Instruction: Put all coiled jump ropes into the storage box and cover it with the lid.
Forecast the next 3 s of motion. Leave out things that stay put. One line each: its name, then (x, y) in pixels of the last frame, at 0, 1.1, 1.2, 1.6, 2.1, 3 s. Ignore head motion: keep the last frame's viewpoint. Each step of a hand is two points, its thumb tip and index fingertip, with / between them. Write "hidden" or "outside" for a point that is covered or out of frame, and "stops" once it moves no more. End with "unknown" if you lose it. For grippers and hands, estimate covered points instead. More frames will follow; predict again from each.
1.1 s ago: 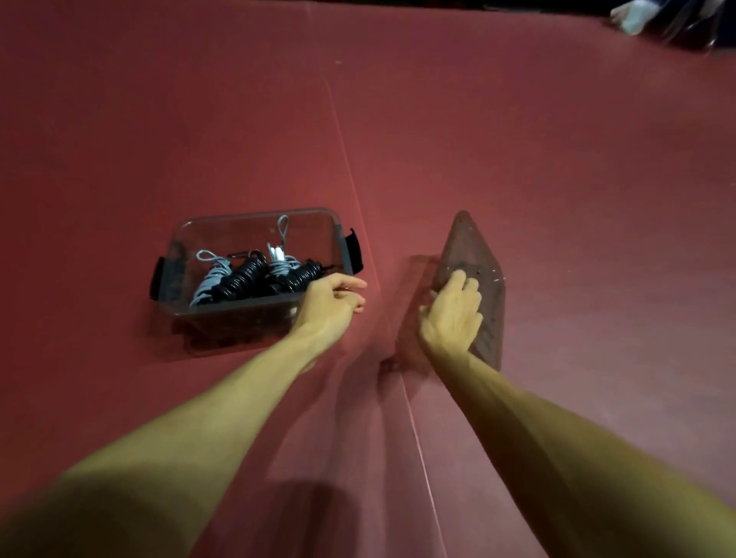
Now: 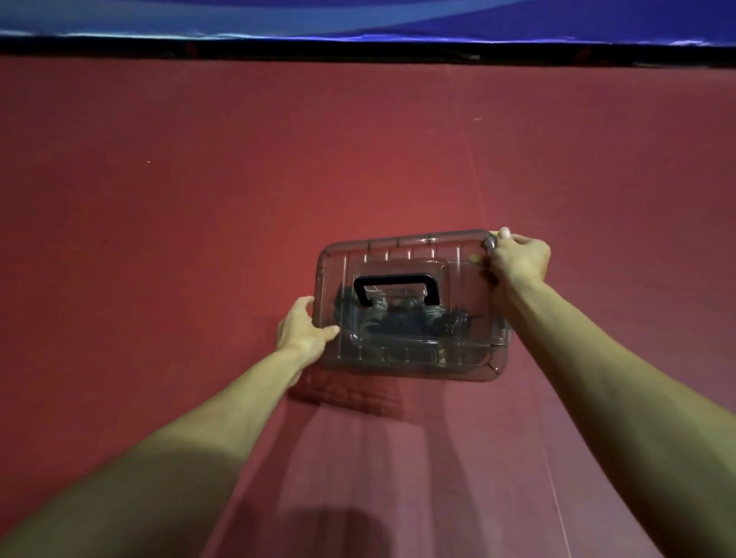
translucent plastic lid with black handle: (408, 305) (425, 296) stops
left hand: (338, 329)/(312, 300) (351, 315)/(341, 300) (351, 315)/(342, 300) (361, 317)/(347, 300) (355, 316)/(345, 292) (350, 308)/(350, 290)
right hand: (497, 227)/(483, 237) (511, 326)/(505, 308) (508, 324)/(505, 306) (504, 323)/(519, 320) (491, 324)/(499, 319) (498, 328)/(503, 312)

